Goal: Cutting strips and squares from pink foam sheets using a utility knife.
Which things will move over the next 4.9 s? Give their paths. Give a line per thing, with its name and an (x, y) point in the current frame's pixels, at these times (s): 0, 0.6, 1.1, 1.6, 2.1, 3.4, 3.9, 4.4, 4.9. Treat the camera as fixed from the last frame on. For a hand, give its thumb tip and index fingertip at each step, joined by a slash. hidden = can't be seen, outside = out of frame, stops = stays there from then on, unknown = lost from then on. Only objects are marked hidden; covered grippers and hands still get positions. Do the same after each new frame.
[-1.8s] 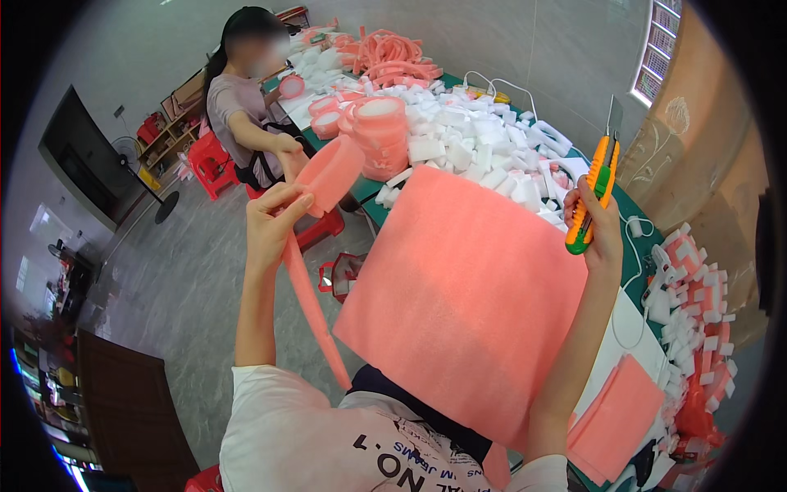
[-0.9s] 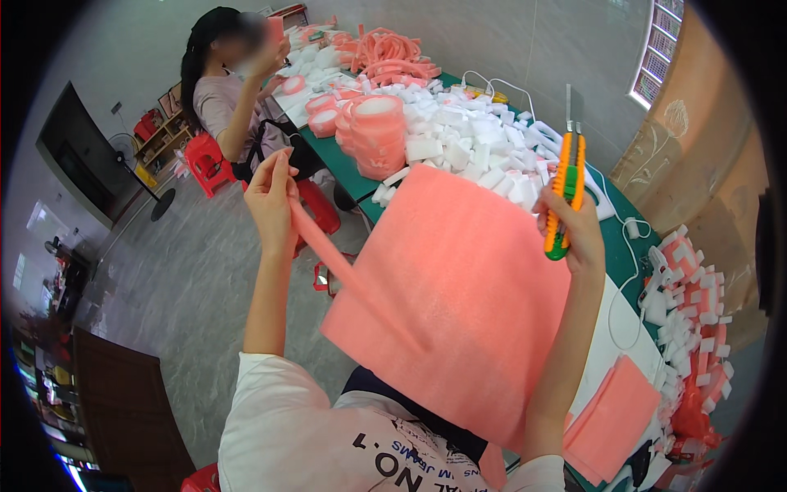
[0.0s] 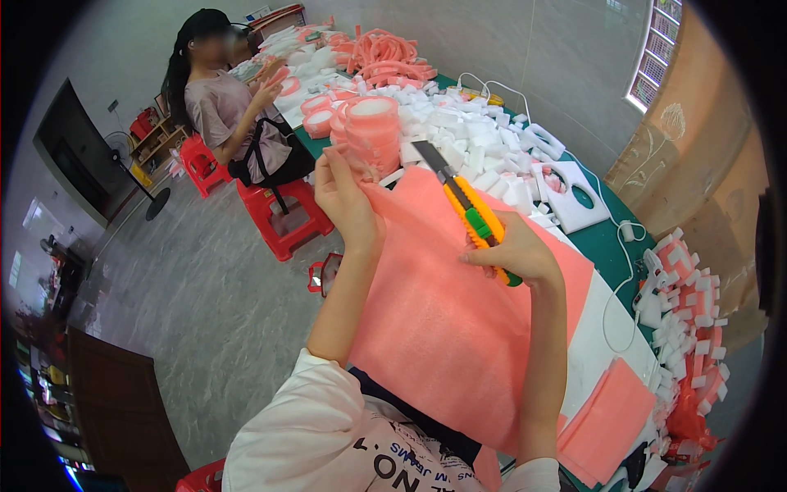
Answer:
orange and green utility knife: (473, 215) (543, 196) stops
narrow pink foam strip: (424, 229) (494, 204) (496, 202) (497, 202) (496, 202) (500, 207) stops
left hand: (329, 151)/(346, 144) (434, 196)/(449, 184) (460, 209)/(471, 193) unknown
right hand: (461, 263)/(471, 243) (518, 229)/(529, 215) stops

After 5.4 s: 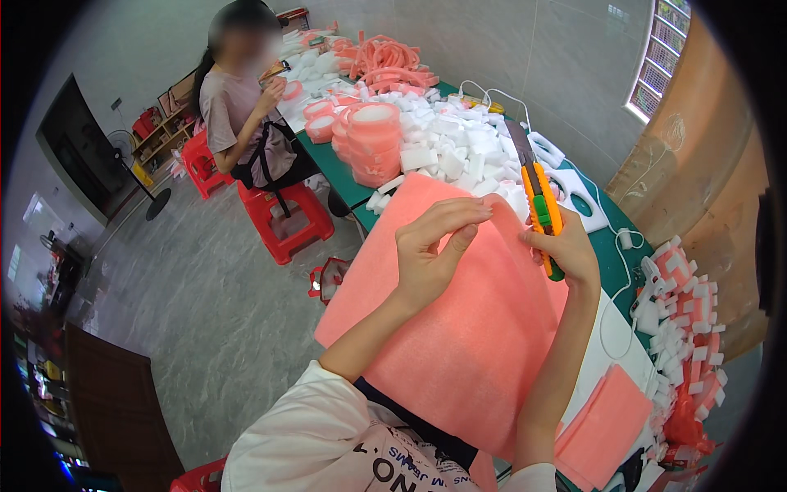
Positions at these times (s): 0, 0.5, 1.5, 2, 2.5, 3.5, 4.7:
orange and green utility knife: (541, 204) (541, 203) (565, 203) (592, 218) (617, 216) (602, 299) (571, 301)
narrow pink foam strip: (500, 213) (495, 210) (351, 71) (335, 87) (340, 90) hidden hidden
left hand: (475, 228)/(485, 213) (471, 218)/(425, 154) (340, 114)/(336, 103) (322, 101)/(321, 92) (312, 104)/(310, 100) (551, 299)/(561, 278) (549, 292)/(561, 271)
right hand: (521, 238)/(531, 223) (519, 237)/(529, 222) (551, 194)/(548, 197) (584, 205)/(582, 211) (612, 202)/(605, 208) (591, 311)/(608, 301) (559, 317)/(580, 308)

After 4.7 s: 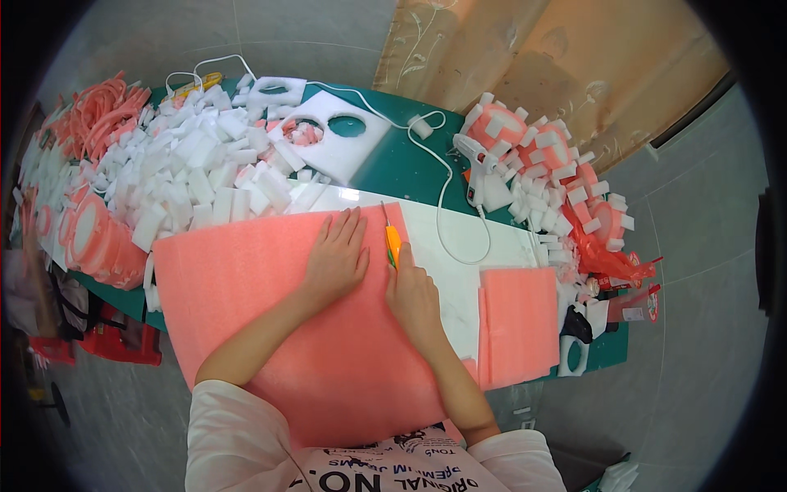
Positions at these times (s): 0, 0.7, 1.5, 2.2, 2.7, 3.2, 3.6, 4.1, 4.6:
orange and green utility knife: (393, 244) (396, 239) (402, 262) (411, 291) (410, 285) (423, 289) (432, 281) (428, 285) (422, 285)
right hand: (390, 269)/(408, 243) (396, 267)/(410, 241) (405, 290)/(418, 263) (418, 319)/(427, 289) (415, 310)/(420, 283) (423, 305)/(430, 283) (436, 298)/(439, 273) (432, 305)/(433, 280) (426, 299)/(427, 285)

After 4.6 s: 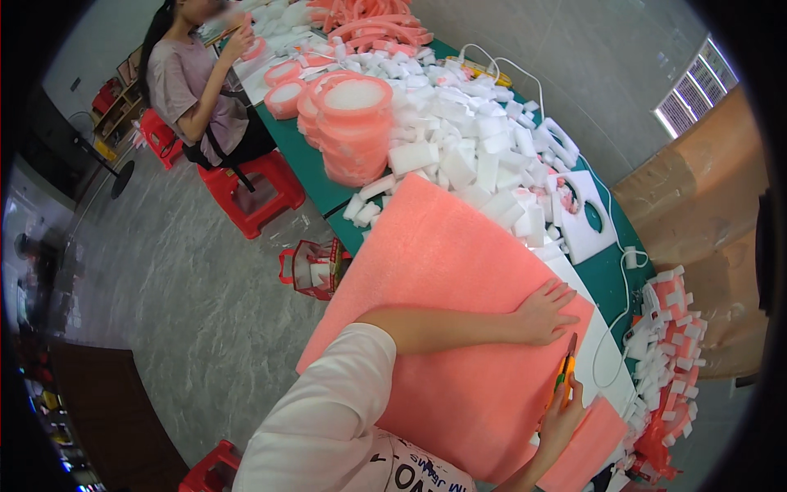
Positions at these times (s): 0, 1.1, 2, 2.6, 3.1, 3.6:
orange and green utility knife: (566, 375) (558, 386) (547, 403) (542, 416) (534, 426) (529, 437)
right hand: (561, 387)/(567, 378) (547, 406)/(562, 388) (535, 424)/(551, 406) (527, 435)/(545, 416) (519, 447)/(538, 427) (514, 457)/(534, 437)

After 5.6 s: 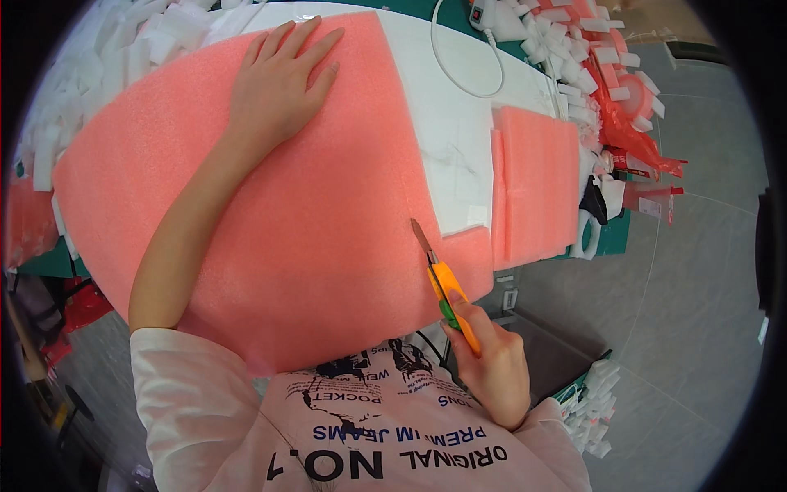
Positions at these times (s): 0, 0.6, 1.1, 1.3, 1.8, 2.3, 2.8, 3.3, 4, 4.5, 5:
orange and green utility knife: (448, 295) (495, 228) (491, 219) (489, 217) (487, 215) (486, 214) (499, 217) (495, 125) (432, 85) stops
narrow pink foam strip: hidden hidden hidden hidden hidden hidden (393, 119) (393, 119) (394, 93) (400, 91) outside
right hand: (451, 335)/(454, 293) (528, 243)/(516, 212) (519, 227)/(508, 202) (518, 225)/(504, 200) (530, 218)/(507, 197) (538, 218)/(508, 198) (544, 224)/(518, 202) (509, 161)/(510, 119) outside outside outside

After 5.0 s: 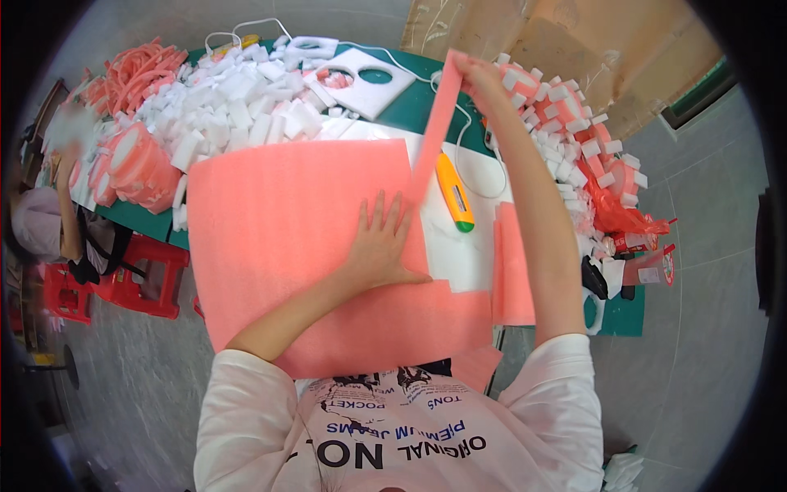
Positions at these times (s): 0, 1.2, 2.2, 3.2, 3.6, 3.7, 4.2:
narrow pink foam strip: (438, 127) (236, 31) (28, 173) hidden hidden hidden hidden
left hand: (424, 279)/(405, 208) (235, 92)/(239, 84) (69, 156)/(51, 168) (363, 137)/(358, 149) stops
right hand: (446, 61)/(442, 61) (322, 136)/(315, 135) (327, 142)/(321, 145) (356, 133)/(330, 133) (356, 135)/(330, 136) stops

